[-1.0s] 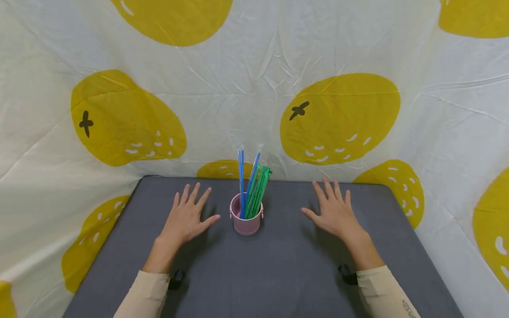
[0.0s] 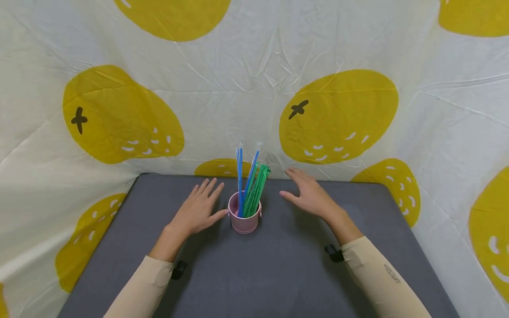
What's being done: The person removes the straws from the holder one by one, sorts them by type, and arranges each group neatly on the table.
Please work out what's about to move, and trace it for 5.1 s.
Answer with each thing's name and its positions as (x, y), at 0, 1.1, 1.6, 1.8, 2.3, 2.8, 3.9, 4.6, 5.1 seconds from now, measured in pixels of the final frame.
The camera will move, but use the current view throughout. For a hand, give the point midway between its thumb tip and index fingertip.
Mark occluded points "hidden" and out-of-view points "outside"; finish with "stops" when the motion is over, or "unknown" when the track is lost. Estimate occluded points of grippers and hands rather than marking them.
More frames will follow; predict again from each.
green wrapped straw: hidden hidden hidden hidden hidden (260, 190) (286, 167) (289, 188) (283, 207)
left hand: (230, 198) (247, 204) stops
right hand: (288, 183) (266, 190) (264, 191) (264, 192) (264, 191) (266, 187) (296, 156) (297, 175) (289, 193)

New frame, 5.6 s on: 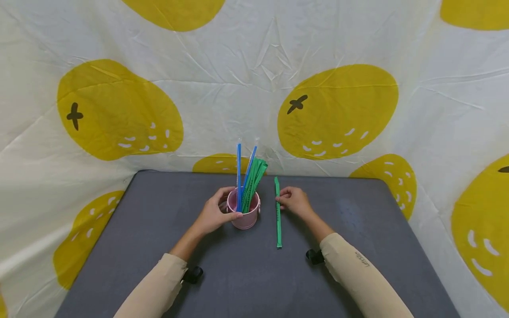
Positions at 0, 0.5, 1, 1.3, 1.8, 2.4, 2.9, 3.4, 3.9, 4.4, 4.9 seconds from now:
green wrapped straw: (278, 213) (274, 221) (271, 225) stops
green wrapped straw: hidden hidden hidden hidden hidden hidden hidden hidden hidden (261, 178) (269, 165)
right hand: (283, 199) (278, 207) (276, 212) (277, 211) (278, 199) (269, 182) (266, 178) (266, 175) (267, 172) (273, 160) (285, 143)

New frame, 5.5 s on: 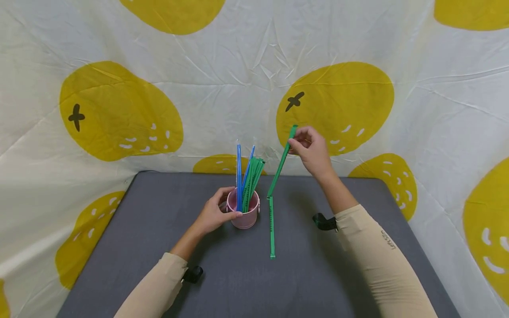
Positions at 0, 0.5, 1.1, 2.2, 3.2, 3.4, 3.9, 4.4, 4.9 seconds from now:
green wrapped straw: (282, 161) (287, 177) (290, 204) (283, 223) stops
right hand: (296, 138) (300, 152) (298, 177) (287, 200) (287, 203) (287, 202) (286, 201) (284, 189) (269, 177)

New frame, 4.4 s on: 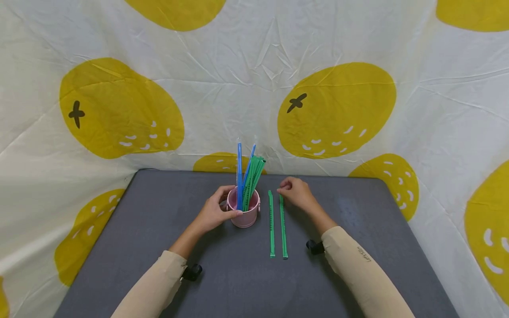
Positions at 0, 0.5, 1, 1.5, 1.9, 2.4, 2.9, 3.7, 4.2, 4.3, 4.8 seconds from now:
green wrapped straw: hidden hidden (254, 185) (258, 182) (265, 174) (278, 157) (290, 157) (299, 191) (296, 212) (296, 215) (294, 221)
right hand: (284, 189) (270, 177) (263, 173) (267, 166) (277, 153) (293, 133) (304, 132) (309, 164) (303, 185) (302, 188) (300, 195)

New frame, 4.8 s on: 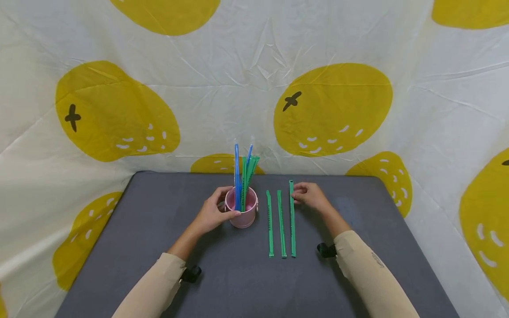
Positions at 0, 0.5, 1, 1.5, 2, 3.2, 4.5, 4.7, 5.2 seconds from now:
green wrapped straw: hidden hidden hidden hidden hidden hidden (255, 177) (258, 174) (270, 161)
right hand: (298, 193) (295, 197) (294, 201) (295, 202) (295, 201) (263, 175) (262, 162) (266, 157) (280, 139)

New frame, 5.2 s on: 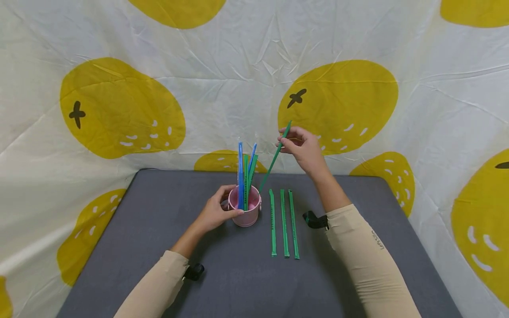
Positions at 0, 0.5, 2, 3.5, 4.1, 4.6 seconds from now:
green wrapped straw: (275, 157) (288, 155) (309, 192) (302, 224) stops
right hand: (284, 136) (298, 133) (315, 167) (306, 201) stops

